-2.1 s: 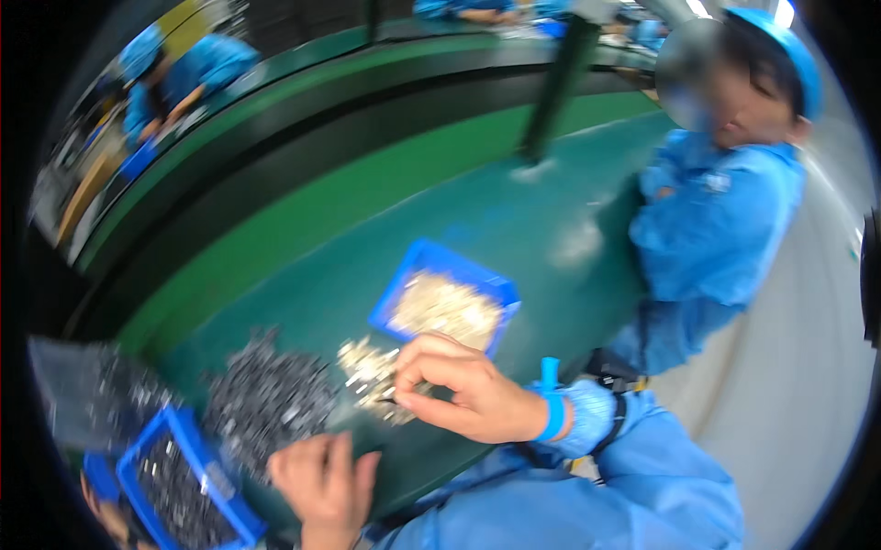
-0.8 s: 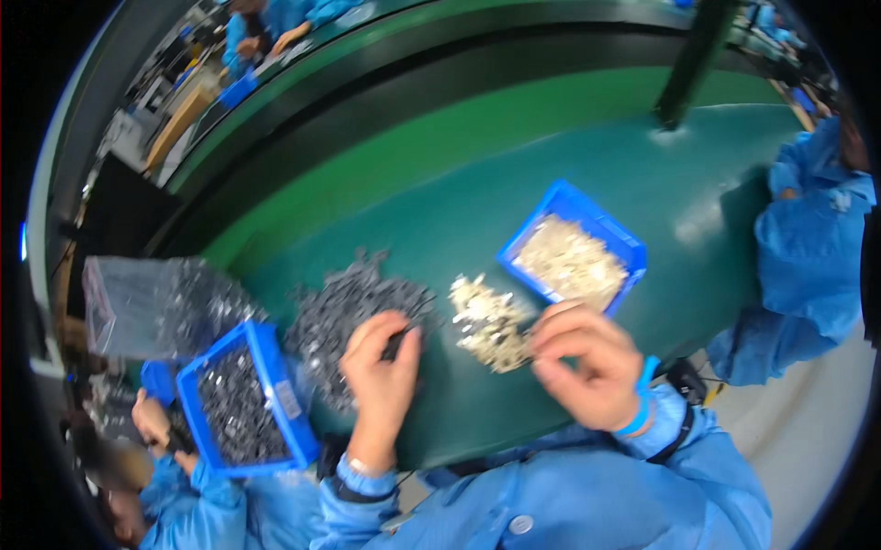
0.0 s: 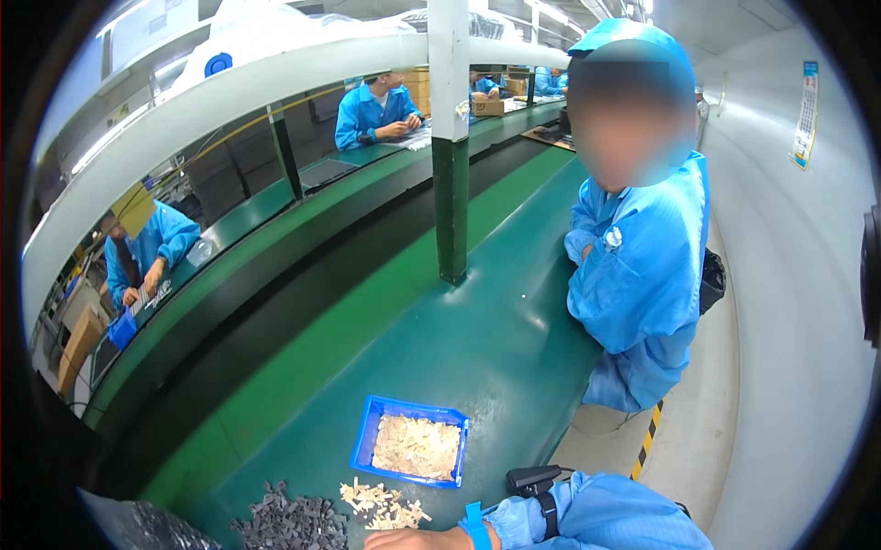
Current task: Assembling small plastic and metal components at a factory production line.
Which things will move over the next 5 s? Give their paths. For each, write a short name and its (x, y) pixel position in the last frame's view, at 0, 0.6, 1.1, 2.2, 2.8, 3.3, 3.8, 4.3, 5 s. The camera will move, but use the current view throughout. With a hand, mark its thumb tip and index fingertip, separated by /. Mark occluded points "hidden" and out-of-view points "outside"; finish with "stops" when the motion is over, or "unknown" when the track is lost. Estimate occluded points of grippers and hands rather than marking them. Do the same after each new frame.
small black and amber adhesive strip: hidden hidden hidden hidden (381, 549) (366, 549) outside outside outside
left hand: outside outside outside outside outside outside outside outside outside/(374, 545)
right hand: outside outside outside outside (386, 548)/(381, 543) outside outside outside (385, 549)/outside

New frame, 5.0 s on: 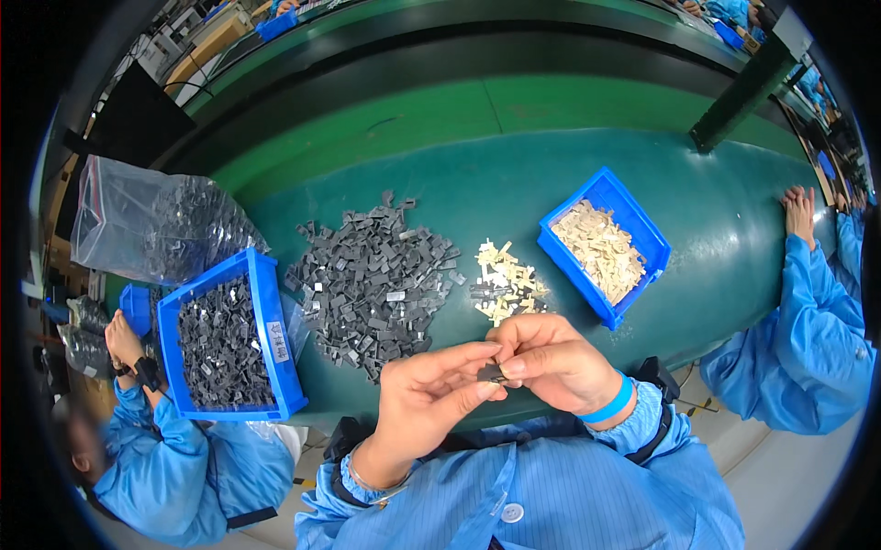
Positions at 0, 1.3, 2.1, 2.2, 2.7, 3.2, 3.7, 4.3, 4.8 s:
small black and amber adhesive strip: hidden hidden hidden hidden hidden (501, 317) (500, 354) (487, 346) (491, 348)
cream backing paper: hidden hidden hidden hidden hidden (503, 317) (501, 355) (503, 352) (495, 355)
left hand: (490, 388)/(494, 344) (144, 502)/(125, 491) (404, 380)/(403, 361) (433, 374)/(434, 359) (438, 353)/(442, 332) (496, 332)/(515, 317) (496, 368)/(504, 353) (480, 361)/(490, 350) (488, 358)/(488, 343)
right hand: (511, 359)/(507, 364) (520, 319)/(525, 310) (488, 296)/(489, 278) (482, 298)/(491, 291) (488, 285)/(489, 283) (515, 320)/(510, 303) (518, 363)/(511, 340) (519, 352)/(506, 344) (508, 357)/(505, 347)

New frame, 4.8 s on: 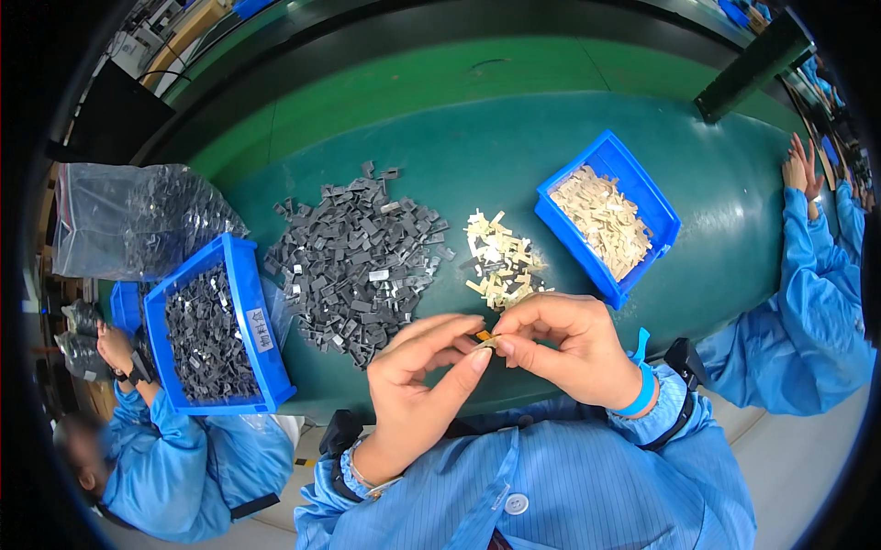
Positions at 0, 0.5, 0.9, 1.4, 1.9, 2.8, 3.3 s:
small black and amber adhesive strip: (483, 335) (485, 333) (437, 325) (502, 365) (526, 395) hidden hidden
cream backing paper: (489, 344) (490, 338) (574, 270) hidden hidden hidden hidden
left hand: (480, 347)/(481, 330) (480, 351)/(480, 330) (417, 333)/(433, 321) (488, 382)/(510, 391) (514, 414)/(530, 412) (412, 276)/(408, 258) (418, 253)/(415, 235)
right hand: (502, 347)/(499, 334) (497, 346)/(482, 338) (593, 274)/(593, 265) (652, 233)/(657, 224) (553, 399)/(549, 391) (564, 258)/(569, 214) (642, 236)/(685, 211)

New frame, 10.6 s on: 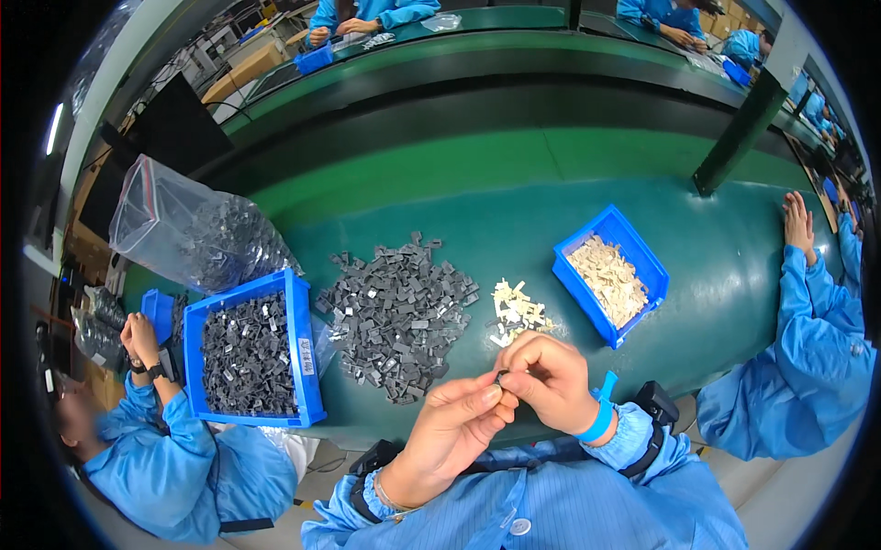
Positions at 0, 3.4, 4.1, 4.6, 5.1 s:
right hand: (499, 382)/(513, 378) (560, 376)/(555, 383) (564, 389)/(563, 389) (557, 384)/(551, 386) (552, 388)/(545, 366)

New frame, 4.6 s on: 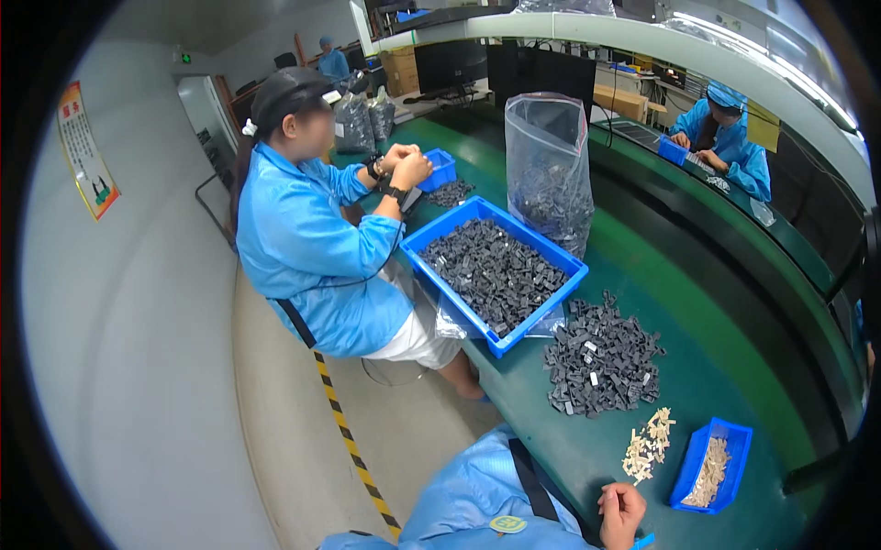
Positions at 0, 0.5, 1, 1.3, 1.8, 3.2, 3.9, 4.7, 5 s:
left hand: (416, 502)/(414, 505) (414, 277)/(412, 278) (426, 182)/(422, 183) (418, 177)/(415, 179) (425, 258)/(422, 258) (607, 460)/(632, 444) (603, 448)/(619, 439) (627, 439)/(631, 430) (632, 431)/(641, 423)
right hand: (611, 493)/(606, 492) (604, 493)/(619, 476) (596, 495)/(613, 478) (587, 502)/(603, 475) (616, 478)/(634, 458) (621, 474)/(638, 462) (633, 447)/(637, 452) (632, 455)/(641, 447) (637, 454)/(642, 445)

